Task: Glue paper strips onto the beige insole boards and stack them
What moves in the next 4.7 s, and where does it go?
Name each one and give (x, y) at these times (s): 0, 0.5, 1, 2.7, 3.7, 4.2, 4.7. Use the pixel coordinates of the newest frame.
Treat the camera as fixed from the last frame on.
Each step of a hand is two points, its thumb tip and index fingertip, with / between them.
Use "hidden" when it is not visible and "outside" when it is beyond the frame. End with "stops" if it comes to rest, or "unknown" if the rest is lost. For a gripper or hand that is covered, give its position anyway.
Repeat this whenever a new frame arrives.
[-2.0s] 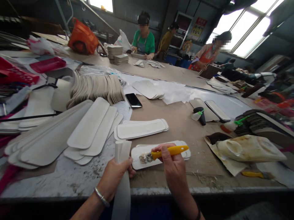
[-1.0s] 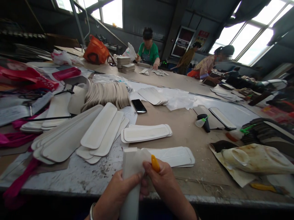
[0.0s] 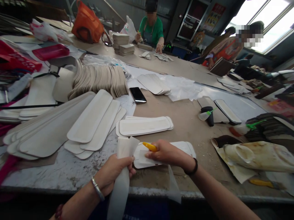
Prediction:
yellow-handled glue brush: (152, 147) (142, 148) (184, 151) (197, 150) (202, 175) (200, 167) (197, 165)
bundle of paper strips: (122, 174) (123, 172) (127, 169) (128, 158) (103, 177) (102, 172) (101, 168)
beige insole board: (163, 154) (163, 154) (163, 154) (166, 156) (154, 162) (148, 165) (149, 159)
thin paper strip: (169, 171) (165, 165) (158, 154) (162, 156) (154, 160) (146, 163) (149, 159)
left hand: (138, 158)/(133, 164) (138, 154)/(134, 161) (140, 157)/(134, 173) (140, 157)/(132, 172) (122, 159)/(118, 161) unknown
right hand: (147, 155)/(153, 160) (141, 154)/(145, 154) (180, 154)/(180, 156) (193, 148)/(193, 153) (189, 157)/(193, 165) (185, 158)/(188, 166) (184, 151)/(186, 160)

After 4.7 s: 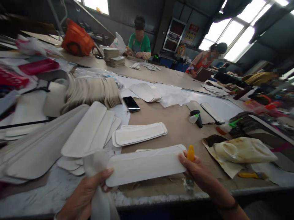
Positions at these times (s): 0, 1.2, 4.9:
yellow-handled glue brush: (190, 165) (189, 173) (249, 152)
bundle of paper strips: (99, 182) (98, 189) hidden
right hand: (177, 154)/(181, 163) (179, 157)/(181, 163) (241, 148)/(240, 149)

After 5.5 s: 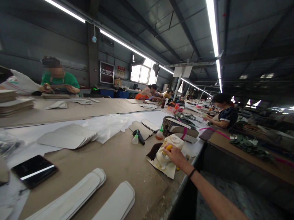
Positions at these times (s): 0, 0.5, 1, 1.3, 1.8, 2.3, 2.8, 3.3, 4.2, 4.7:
yellow-handled glue brush: (169, 148) (175, 149) (132, 202) outside outside (131, 191) (121, 217) outside outside outside
right hand: (164, 149)/(163, 151) (171, 146)/(171, 149) (132, 191)/(135, 192) outside outside (125, 189)/(126, 191) (115, 219)/outside (101, 217)/outside outside outside

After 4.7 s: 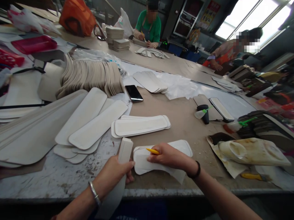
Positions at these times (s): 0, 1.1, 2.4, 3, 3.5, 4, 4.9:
yellow-handled glue brush: (154, 152) (187, 150) (203, 157) (197, 171) (196, 176) (180, 151) (183, 154)
bundle of paper strips: (120, 174) (125, 167) hidden (100, 178) (90, 176) (80, 174) (121, 173)
beige insole board: (162, 156) (162, 156) (156, 159) (147, 163) (144, 164) (100, 120) (100, 120)
thin paper strip: (163, 167) (156, 158) (154, 159) (146, 162) (144, 164) (100, 120) (100, 120)
left hand: (138, 163)/(133, 170) (141, 162)/(132, 177) unknown
right hand: (148, 160)/(156, 162) (183, 151)/(184, 153) (189, 147)/(192, 152) (182, 155)/(184, 159) (184, 152)/(187, 160) (187, 131)/(175, 138) (176, 149)/(179, 152)

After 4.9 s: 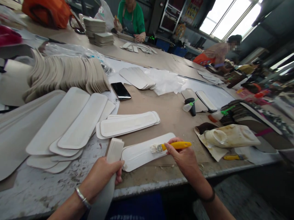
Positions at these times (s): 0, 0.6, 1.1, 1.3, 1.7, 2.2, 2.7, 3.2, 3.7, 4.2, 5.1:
yellow-handled glue brush: (171, 147) (172, 156) (161, 161) (151, 157) (184, 145) (196, 151) (144, 170) (145, 175) (163, 167) (142, 148) (145, 152)
bundle of paper strips: (109, 174) (113, 162) (113, 162) (112, 167) (111, 169) (102, 177) (117, 193) (112, 193) (109, 197) (105, 181) (111, 176)
thin paper strip: hidden hidden hidden hidden hidden hidden hidden (121, 174) (141, 188) (153, 165) (150, 159)
left hand: (128, 161)/(122, 174) (127, 161)/(121, 176) (127, 160)/(121, 175) (129, 161)/(122, 174) (127, 161)/(121, 176) (123, 161)/(118, 169) (136, 194)/(134, 199) (134, 178)/(132, 176) (128, 184)/(127, 183) (126, 163)/(118, 175) (128, 158)/(120, 174)
right hand: (165, 143)/(167, 145) (168, 152)/(166, 151) (160, 159)/(156, 155) (152, 152)/(149, 155) (181, 142)/(180, 143) (194, 145)/(188, 145) (125, 175)/(134, 179) (125, 171)/(134, 172) (153, 149)/(156, 152) (138, 155)/(143, 158) (146, 156)/(150, 154)

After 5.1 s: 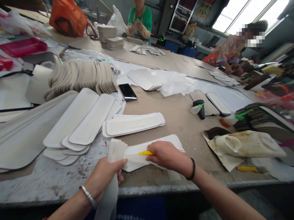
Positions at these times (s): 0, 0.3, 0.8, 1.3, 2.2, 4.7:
yellow-handled glue brush: (147, 153) (178, 144) (172, 139) (170, 139) (189, 137) (186, 166)
bundle of paper strips: (113, 174) (114, 172) (117, 166) (117, 164) (116, 167) (93, 183)
beige insole board: (153, 152) (153, 152) (153, 152) (153, 152) (155, 153) (139, 167)
thin paper strip: (152, 161) (150, 154) (149, 152) (149, 152) (153, 153) (141, 164)
left hand: (130, 158)/(121, 173) (130, 160)/(122, 177) (132, 158)/(122, 175) (132, 158)/(121, 176) (129, 159)/(121, 177) (105, 162)/(108, 165)
right hand: (148, 158)/(152, 156) (175, 146)/(176, 149) (172, 143)/(173, 142) (172, 143)/(172, 143) (182, 136)/(182, 140) (176, 152)/(174, 155)

